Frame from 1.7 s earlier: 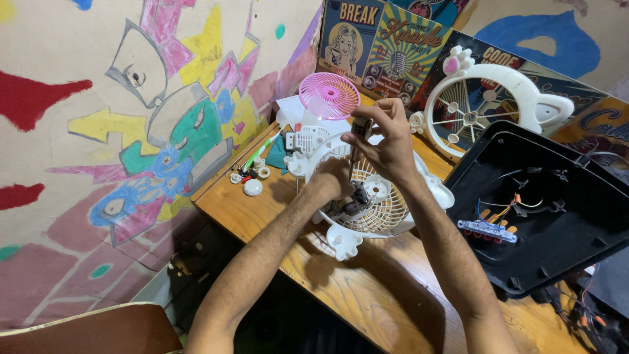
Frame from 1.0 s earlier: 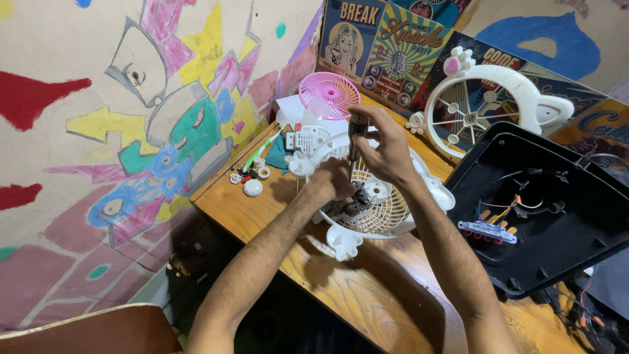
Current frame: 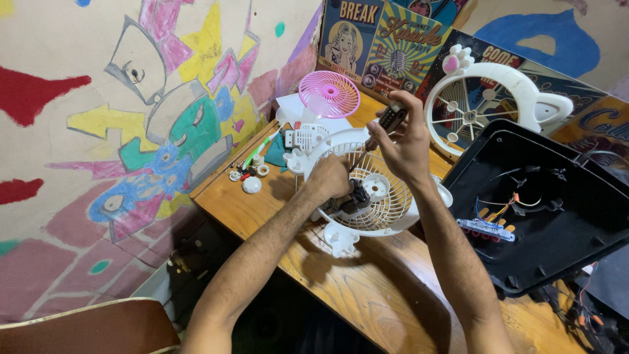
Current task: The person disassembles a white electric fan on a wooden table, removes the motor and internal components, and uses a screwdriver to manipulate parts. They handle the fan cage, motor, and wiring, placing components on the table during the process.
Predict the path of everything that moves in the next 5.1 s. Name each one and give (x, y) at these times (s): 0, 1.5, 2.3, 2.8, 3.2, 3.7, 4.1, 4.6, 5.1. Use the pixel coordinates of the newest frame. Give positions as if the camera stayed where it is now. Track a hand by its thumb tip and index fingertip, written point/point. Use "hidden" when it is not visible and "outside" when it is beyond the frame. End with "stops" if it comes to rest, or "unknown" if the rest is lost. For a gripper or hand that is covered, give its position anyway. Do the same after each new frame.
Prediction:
screwdriver with dark handle and white cap: (379, 132) (368, 106) (359, 112) (385, 133) (388, 148) (383, 156) (380, 159) (372, 158) (376, 156)
left hand: (346, 187)/(346, 176) (273, 151)/(272, 150) (268, 171)/(268, 170) (346, 181)/(346, 162) (356, 207)/(347, 191) (359, 210)/(349, 193) (365, 210)/(354, 185) (362, 211)/(345, 192) (359, 214)/(344, 196)
right hand: (370, 122)/(393, 93) (367, 92)/(388, 65) (354, 98)/(374, 71) (377, 122)/(400, 99) (376, 137)/(399, 111) (370, 150)/(388, 123) (361, 147)/(386, 135) (360, 156)/(365, 130) (360, 144)/(381, 132)

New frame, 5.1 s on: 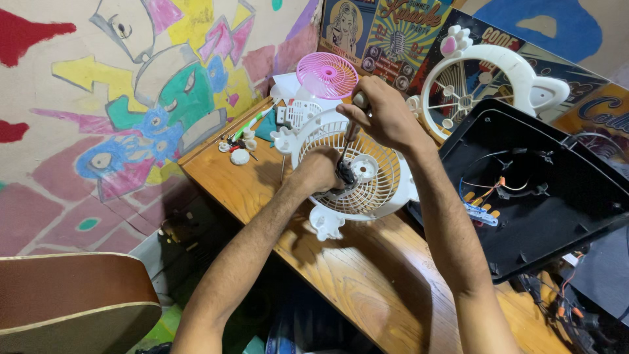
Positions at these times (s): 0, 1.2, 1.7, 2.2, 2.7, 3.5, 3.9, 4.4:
screwdriver with dark handle and white cap: (354, 124) (356, 126) (356, 123) (354, 123) (354, 124) (357, 121) (352, 120) (347, 111)
left hand: (342, 189)/(329, 172) (346, 188)/(331, 172) (346, 188)/(335, 171) (345, 188)/(335, 168) (346, 186)/(336, 164) (345, 186)/(341, 148) (352, 178)/(346, 144) (347, 119)/(352, 105)
right hand: (338, 111)/(359, 101) (350, 120)/(353, 96) (348, 117)/(356, 88) (353, 114)/(354, 88) (347, 121)/(355, 91) (343, 112)/(365, 91) (362, 109)/(356, 75) (361, 102)/(358, 79)

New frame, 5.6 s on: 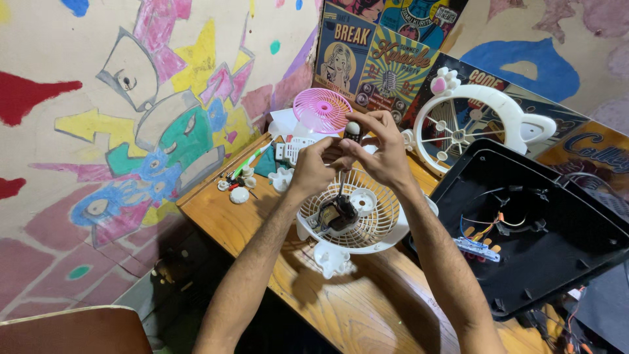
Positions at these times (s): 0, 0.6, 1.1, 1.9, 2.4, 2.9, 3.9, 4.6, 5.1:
screwdriver with dark handle and white cap: (349, 150) (354, 150) (353, 149) (353, 148) (350, 152) (353, 148) (358, 145) (358, 150) (365, 151)
left hand: (351, 158)/(348, 151) (350, 165)/(356, 157) (355, 164)/(344, 156) (359, 166)/(350, 154) (352, 166)/(349, 156) (354, 165)/(357, 153) (349, 164)/(355, 153) (360, 170)/(356, 159) (364, 191)/(355, 163)
right hand: (345, 144)/(349, 116) (353, 144)/(355, 115) (340, 145)/(357, 109) (341, 143)/(357, 108) (345, 141)/(348, 117) (360, 142)/(355, 114) (350, 140)/(356, 115) (353, 148)/(360, 119) (366, 150)/(370, 114)

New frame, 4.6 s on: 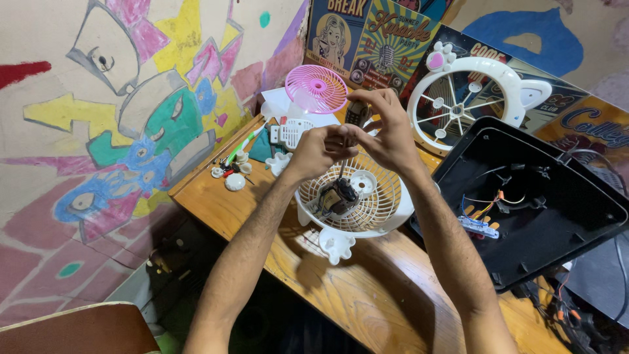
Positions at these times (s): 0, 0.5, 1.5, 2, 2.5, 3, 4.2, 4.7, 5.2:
screwdriver with dark handle and white cap: (352, 131) (360, 131) (380, 173) (385, 184) (379, 190) (388, 185) (384, 183) (384, 179) (380, 182)
white fan cage with paw feet: (354, 181) (354, 181) (353, 190) (358, 194) (358, 192) (369, 203) (377, 207) stops
small black fan motor: (337, 197) (337, 197) (345, 203) (349, 208) (347, 207) (354, 215) stops
left hand: (354, 152)/(350, 140) (359, 172)/(348, 144) (348, 209)/(360, 196) (353, 212)/(359, 194) (349, 212)/(357, 203) (377, 212)/(379, 182) (379, 191)/(383, 174) (390, 192)/(379, 170) (372, 193)/(375, 184)
right hand: (347, 128)/(353, 97) (361, 131)/(365, 92) (379, 164)/(390, 134) (369, 180)/(390, 161) (373, 197)/(368, 164) (387, 185)/(391, 148) (402, 180)/(392, 154) (380, 181)/(402, 148) (382, 185)/(386, 156)

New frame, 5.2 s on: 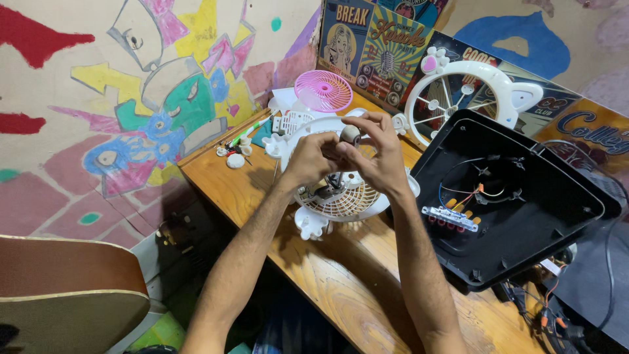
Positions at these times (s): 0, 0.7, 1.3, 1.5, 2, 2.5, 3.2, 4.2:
right hand: (341, 147)/(346, 121) (363, 143)/(357, 117) (350, 144)/(354, 115) (357, 145)/(351, 115) (345, 149)/(357, 119) (337, 150)/(353, 115) (353, 142)/(350, 115) (331, 153)/(347, 122)

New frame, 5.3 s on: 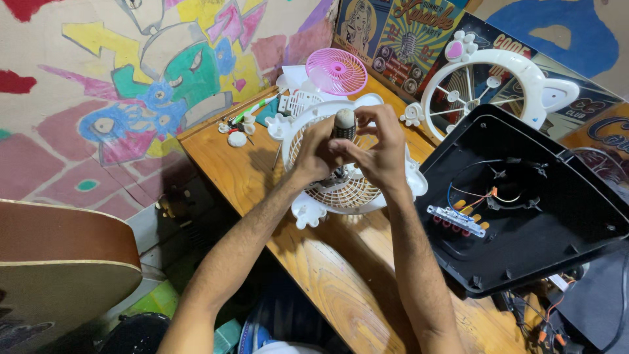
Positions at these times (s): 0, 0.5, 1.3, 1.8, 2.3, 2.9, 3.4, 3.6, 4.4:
screwdriver with dark handle and white cap: (343, 138) (356, 133) (365, 130) (392, 122) (400, 122) (398, 121) (396, 124) stops
left hand: (345, 150)/(346, 129) (347, 157)/(357, 143) (350, 174)/(349, 141) (337, 178)/(346, 167) (341, 177)/(343, 168) (341, 172)/(341, 167) (333, 179)/(337, 174) (332, 171)/(338, 172) (344, 176)/(346, 168)
right hand: (330, 142)/(354, 114) (374, 126)/(367, 98) (364, 127)/(377, 92) (396, 115)/(418, 84) (404, 116)/(427, 84) (401, 115)/(424, 84) (399, 118)/(419, 87) (398, 117)/(418, 88) (395, 118)/(413, 90)

